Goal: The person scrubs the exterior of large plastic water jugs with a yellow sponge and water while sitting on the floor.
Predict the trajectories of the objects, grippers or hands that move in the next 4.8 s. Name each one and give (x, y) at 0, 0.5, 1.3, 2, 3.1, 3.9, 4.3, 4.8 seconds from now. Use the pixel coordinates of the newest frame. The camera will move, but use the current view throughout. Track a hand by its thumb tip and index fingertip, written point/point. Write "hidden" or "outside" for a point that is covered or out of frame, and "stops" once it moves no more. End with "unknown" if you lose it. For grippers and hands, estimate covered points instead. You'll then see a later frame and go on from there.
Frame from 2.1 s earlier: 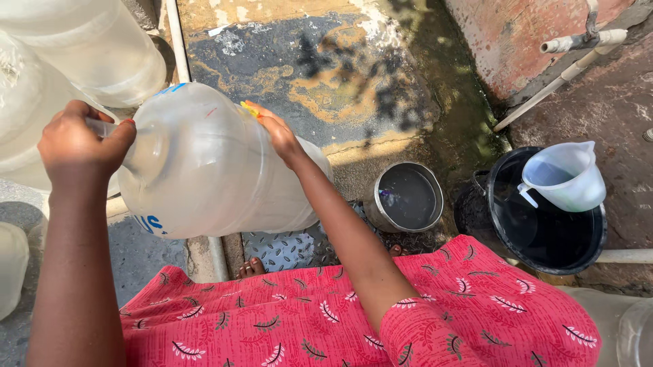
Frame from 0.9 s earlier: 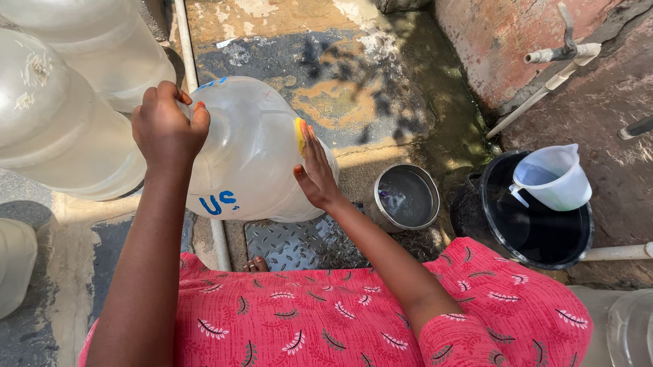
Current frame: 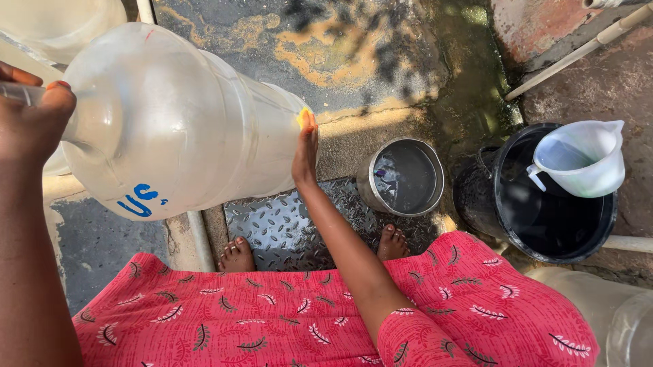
large clear water jug with blue US lettering: (179, 124) (176, 133) (182, 134) (190, 130) (193, 141) (187, 136) (179, 128) (185, 132)
yellow sponge: (304, 118) (314, 124) (237, 106) (234, 125) (166, 67) (307, 126) (277, 139) (258, 129)
left hand: (65, 87)/(46, 80) (40, 104)/(43, 104) (78, 118)/(69, 97) (77, 111)/(23, 105) (103, 102)/(64, 100) (69, 120)/(33, 119) (59, 106)/(40, 94) (44, 104)/(36, 95)
right hand: (303, 133)/(303, 110) (324, 126)/(316, 118) (245, 161)/(243, 111) (238, 193)/(240, 129) (136, 125)/(153, 67) (294, 139)/(305, 112) (266, 174)/(285, 139) (347, 132)/(318, 134)

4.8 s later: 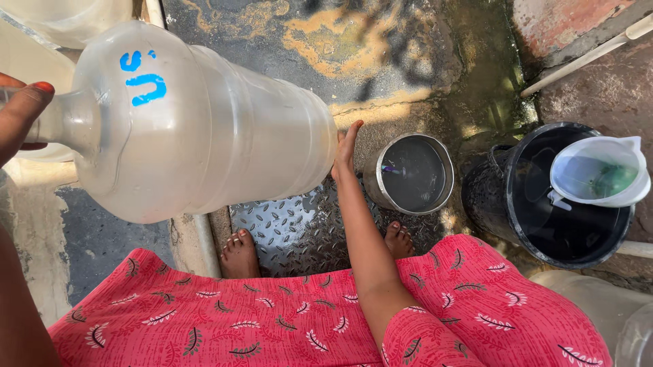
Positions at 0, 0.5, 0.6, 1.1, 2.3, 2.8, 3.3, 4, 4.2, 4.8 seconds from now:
large clear water jug with blue US lettering: (194, 124) (200, 131) (201, 127) (208, 128) (201, 144) (185, 123) (183, 139) (188, 142) (194, 148) (205, 158)
yellow sponge: (269, 124) (241, 111) (295, 119) (247, 164) (331, 132) (284, 127) (297, 127) (315, 126) (312, 125) (236, 95)
left hand: (50, 94)/(42, 85) (57, 108)/(44, 104) (54, 107)/(36, 104) (107, 88)/(68, 91) (73, 116)/(49, 120) (39, 111)/(20, 113) (45, 123)/(36, 98) (74, 120)/(29, 101) (74, 123)/(27, 94) (124, 135)/(93, 122)
right hand: (361, 126)/(331, 126) (241, 186)/(253, 124) (282, 168)/(300, 124) (231, 248)/(241, 172) (311, 144)/(325, 123) (271, 172)/(287, 122) (359, 140)/(323, 139) (298, 157)/(315, 121) (317, 141)/(313, 114) (248, 168)/(236, 90)

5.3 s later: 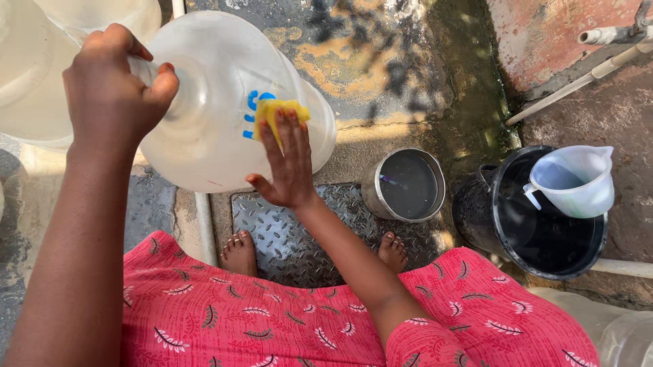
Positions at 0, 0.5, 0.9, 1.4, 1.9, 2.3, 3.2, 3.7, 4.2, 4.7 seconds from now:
large clear water jug with blue US lettering: (235, 107) (203, 120) (239, 141) (169, 154) (176, 145) (175, 146) (166, 166) (177, 185) (158, 194) (192, 192)
yellow sponge: (281, 115) (331, 123) (357, 128) (287, 151) (283, 122) hidden hidden (267, 146) (247, 146) (153, 185)
left hand: (160, 75)/(140, 68) (86, 89)/(73, 86) (103, 106)/(88, 119) (268, 119)/(261, 99) (264, 119)/(258, 100) (262, 114)/(256, 95) (262, 127)/(249, 107) (263, 140)/(259, 144) (118, 166)/(86, 151) (100, 160)/(120, 154)
right hand: (253, 177)/(269, 125) (348, 143)/(318, 149) (337, 127)/(343, 132) (269, 187)/(290, 159) (295, 130)/(269, 131) (307, 140)/(275, 141) (299, 161)/(271, 169) (257, 176)/(264, 148) (240, 174)/(254, 139) (131, 215)/(140, 176)

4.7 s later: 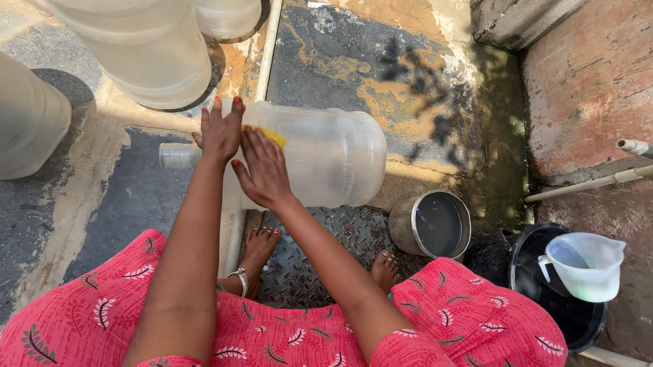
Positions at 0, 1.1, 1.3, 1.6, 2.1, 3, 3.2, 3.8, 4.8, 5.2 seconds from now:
large clear water jug with blue US lettering: (291, 156) (290, 144) (289, 144) (293, 154) (289, 151) (301, 141) (302, 137) (303, 150) (298, 145) (299, 146)
yellow sponge: (269, 139) (391, 137) (392, 142) (388, 125) (312, 125) (404, 154) (401, 158) (275, 118) (400, 156) (400, 136)
left hand: (241, 104)/(243, 106) (227, 132)/(206, 113) (230, 142)/(201, 134) (247, 129)/(208, 112) (247, 124)/(215, 107) (240, 129)/(215, 111) (251, 135)/(217, 117) (249, 119)/(222, 100) (230, 124)/(214, 110) (250, 124)/(208, 107)
right hand: (246, 158)/(259, 129) (364, 146)/(393, 136) (367, 135)/(385, 145) (366, 125)/(387, 126) (294, 149)/(315, 123) (376, 153)/(401, 154) (377, 144)/(393, 158) (260, 147)/(270, 116) (376, 158)/(398, 153) (384, 129)/(401, 135)

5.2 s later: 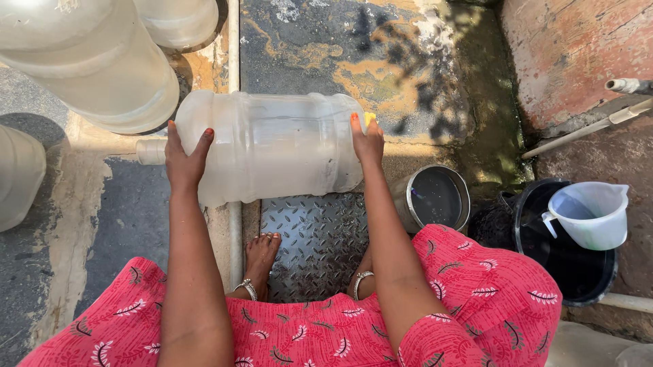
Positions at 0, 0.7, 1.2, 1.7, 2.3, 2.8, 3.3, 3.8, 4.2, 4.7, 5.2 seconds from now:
large clear water jug with blue US lettering: (267, 146) (262, 142) (270, 140) (271, 150) (267, 156) (272, 154) (267, 157) (271, 161) (264, 169) (263, 163) (268, 162)
yellow sponge: (369, 120) (347, 115) (328, 138) (377, 126) (281, 122) (231, 123) (223, 162) (275, 141) (312, 125) (354, 122) (305, 134)
left hand: (212, 132)/(168, 121) (211, 121)/(171, 114) (211, 121)/(175, 115) (219, 135)/(171, 129) (208, 129)/(174, 124) (209, 130)/(174, 120) (204, 130)/(177, 125) (204, 162)/(166, 155) (201, 144)/(164, 144) (202, 135)/(169, 138) (202, 131)/(172, 133)
right hand: (351, 116)/(371, 119) (320, 132)/(345, 113) (304, 163)/(324, 136) (364, 120)/(376, 129) (268, 137)/(288, 111) (217, 145)/(236, 114) (233, 192)/(226, 157) (349, 145)/(367, 158) (277, 139)/(303, 116) (325, 133)/(352, 113) (279, 165)/(300, 129)

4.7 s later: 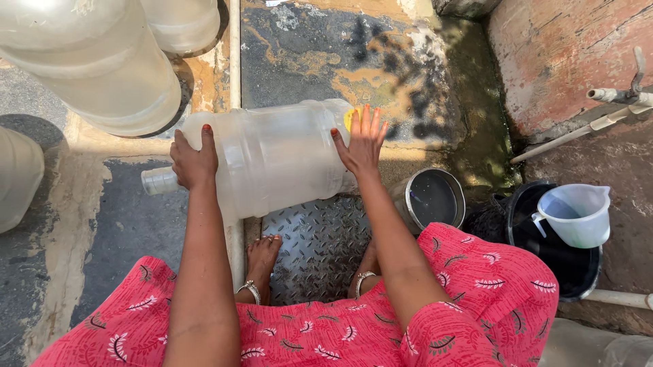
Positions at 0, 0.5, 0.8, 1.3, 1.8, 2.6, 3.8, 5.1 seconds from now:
yellow sponge: (354, 119) (308, 130) (369, 139) (269, 122) (341, 121) hidden (240, 177) (297, 139)
left hand: (209, 130)/(176, 133) (209, 126)/(179, 129) (196, 156)/(173, 146) (228, 131)/(195, 113) (227, 130)/(197, 112) (201, 149)/(175, 142) (214, 124)/(184, 122) (219, 129)/(181, 122)
right hand: (327, 129)/(352, 111) (284, 160)/(303, 125) (347, 135)/(364, 136) (250, 152)/(267, 121) (312, 138)/(336, 116) (354, 132)/(364, 142) (235, 222)/(245, 178) (282, 180)/(299, 143)

